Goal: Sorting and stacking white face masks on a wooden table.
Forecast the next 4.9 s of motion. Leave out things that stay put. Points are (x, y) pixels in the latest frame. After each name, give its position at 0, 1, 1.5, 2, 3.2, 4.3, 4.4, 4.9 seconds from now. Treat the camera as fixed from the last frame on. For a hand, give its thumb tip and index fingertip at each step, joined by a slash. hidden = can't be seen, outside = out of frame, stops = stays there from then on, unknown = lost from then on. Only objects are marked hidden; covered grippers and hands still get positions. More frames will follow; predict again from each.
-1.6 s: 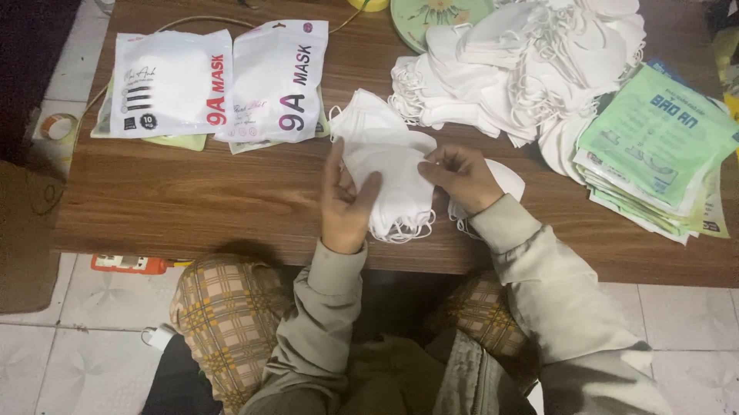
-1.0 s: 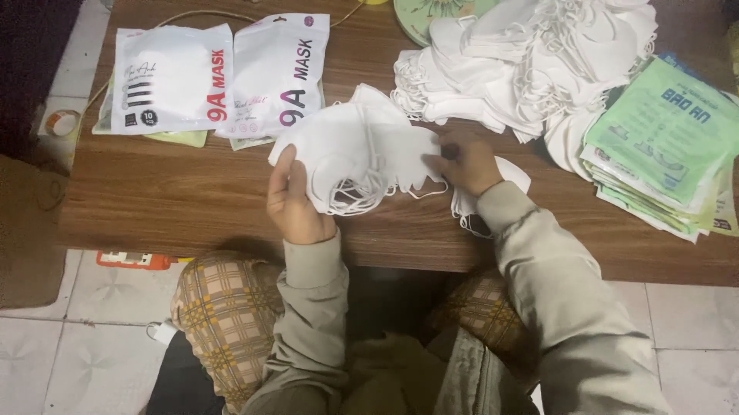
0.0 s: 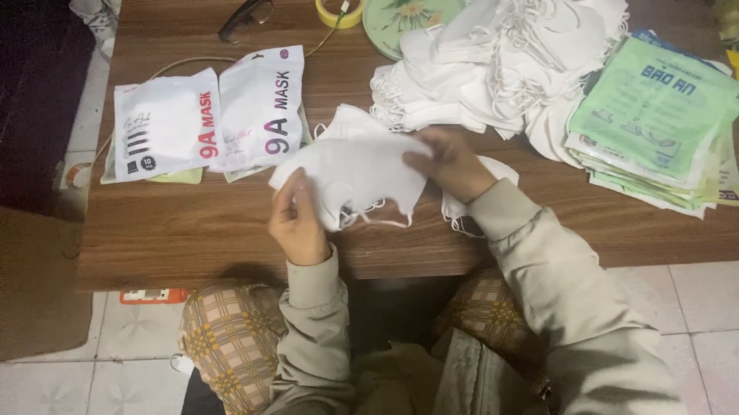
bundle of white face masks: (323, 182) (295, 177) (307, 182) (353, 201) (267, 195) (369, 224) (374, 227) (377, 245)
white face mask: hidden (375, 154) (396, 144) (371, 193) hidden hidden hidden hidden
white face mask: hidden hidden hidden hidden (358, 157) (376, 210) hidden hidden
left hand: (305, 183)/(299, 172) (265, 190)/(264, 185) (281, 188)/(281, 184) (322, 185)/(322, 180) (217, 193)/(229, 181) (339, 191)/(340, 193) (360, 200)/(349, 196) (362, 211)/(351, 195)
right hand: (400, 159)/(401, 151) (381, 175)/(392, 133) (420, 123)/(427, 118) (383, 178)/(387, 168) (361, 173)/(382, 146) (374, 201)/(380, 191) (373, 206)/(378, 195) (391, 242)/(377, 217)

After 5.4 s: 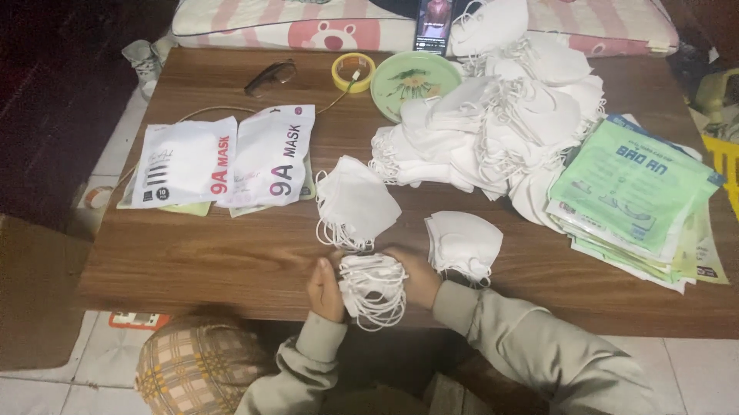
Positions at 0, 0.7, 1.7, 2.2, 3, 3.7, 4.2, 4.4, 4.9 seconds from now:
bundle of white face masks: (372, 286) (366, 279) (372, 272) (356, 263) (340, 284) (341, 285) stops
left hand: (326, 258)/(350, 250) (322, 258)/(340, 277) (360, 273)/(356, 253) (320, 261)/(323, 233) (315, 242)/(349, 238) (311, 249)/(345, 236) stops
right hand: (373, 284)/(372, 256) (380, 289)/(371, 259) (371, 254)/(374, 205) (361, 261)/(361, 242) (358, 267)/(352, 247) (366, 267)/(356, 259) (353, 280)/(350, 262) (356, 275)/(352, 258) (355, 279)/(350, 266)

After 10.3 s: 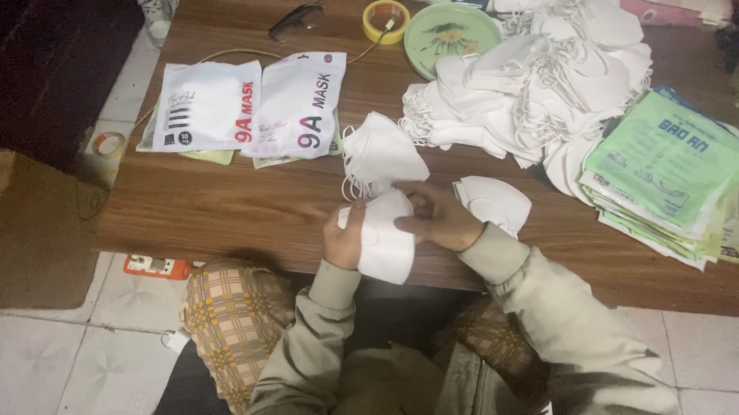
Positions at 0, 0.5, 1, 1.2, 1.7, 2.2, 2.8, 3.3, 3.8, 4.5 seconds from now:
bundle of white face masks: (383, 236) (394, 208) (384, 210) (387, 211) (365, 208) (358, 207) (331, 210) (252, 228) (369, 249) (421, 248)
green Bao An mask bag: (661, 158) (661, 158) (661, 158) (661, 158) (661, 158) (671, 161) (710, 140) (401, 208) (355, 232) (355, 232)
left hand: (369, 203)/(371, 213) (380, 215)/(404, 212) (386, 228)/(379, 209) (389, 235)/(377, 213) (378, 233)/(371, 221) (370, 227)/(367, 223) (351, 229)/(336, 214) (281, 236)/(251, 227) (369, 272)/(365, 250) (409, 267)/(401, 241)
right hand: (394, 224)/(393, 187) (414, 198)/(419, 166) (417, 222)/(416, 202) (415, 225)/(416, 207) (447, 182)/(444, 170) (610, 188)/(622, 182) (680, 154)/(676, 167) (369, 202)/(372, 202) (403, 250)/(386, 232) (420, 250)/(417, 224)

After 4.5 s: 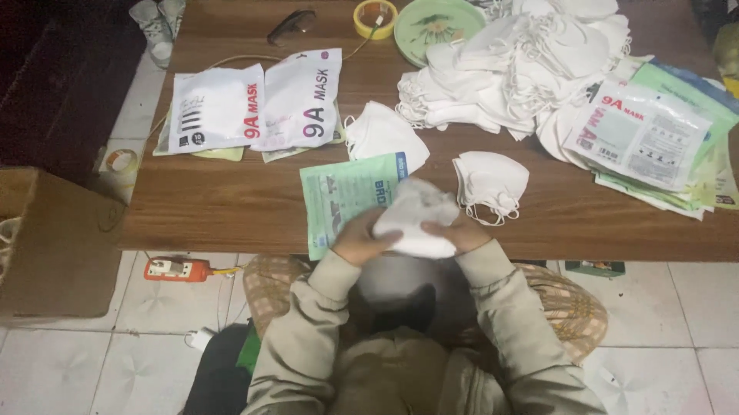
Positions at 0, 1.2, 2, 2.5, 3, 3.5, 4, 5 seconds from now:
bundle of white face masks: (416, 221) (405, 223) (391, 229) hidden hidden hidden hidden hidden
green Bao An mask bag: (349, 198) (349, 198) (318, 228) (343, 227) (362, 264) (211, 128) (232, 110) (232, 110)
stack of white face masks: (385, 135) (385, 135) (385, 135) (385, 135) (385, 135) (385, 135) (368, 144) (410, 169)
left hand: (405, 239)/(397, 218) (387, 217)/(385, 201) (366, 223)/(362, 205) (408, 243)/(417, 233) (340, 259)/(337, 249) (196, 137)/(198, 147) (336, 213)/(314, 196) (378, 210)/(377, 197)
right hand: (414, 223)/(410, 201) (407, 219)/(402, 219) (382, 229)/(378, 216) (372, 235)/(367, 218) (358, 233)/(355, 217) (404, 186)/(408, 177) (366, 148)/(385, 123) (414, 184)/(436, 150)

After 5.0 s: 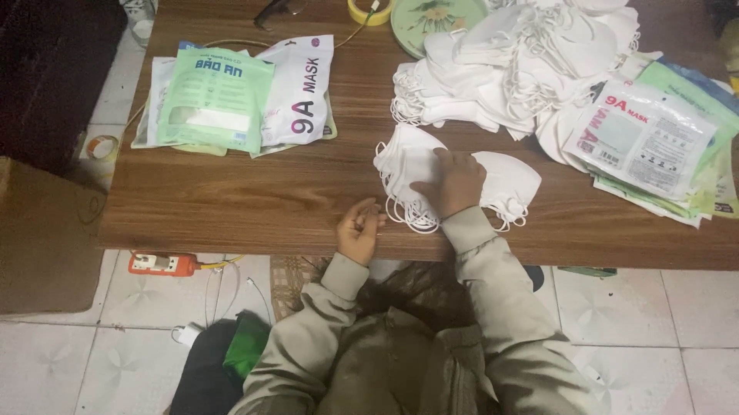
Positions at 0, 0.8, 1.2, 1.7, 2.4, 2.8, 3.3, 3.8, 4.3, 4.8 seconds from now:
white face mask: (418, 173) (394, 232) (392, 233) (392, 231) (383, 237) (386, 231) stops
white face mask: hidden hidden hidden (425, 172) (397, 234) hidden hidden hidden hidden hidden
white face mask: hidden hidden hidden hidden hidden hidden hidden (424, 168) (422, 169) (429, 184)
left hand: (374, 212)/(373, 199) (385, 219)/(388, 210) (365, 210)/(370, 203) (362, 209)/(366, 202) (360, 208)/(368, 204) (363, 207)/(371, 202) (359, 206)/(366, 204) stops
right hand: (412, 186)/(437, 151) (380, 227)/(392, 203) (419, 182)/(426, 176) (425, 184)/(443, 161) (397, 216)/(400, 212) (391, 210)/(397, 208) (431, 177)/(441, 160) (424, 181)/(445, 148) (428, 183)/(447, 162) (429, 178)/(447, 160)

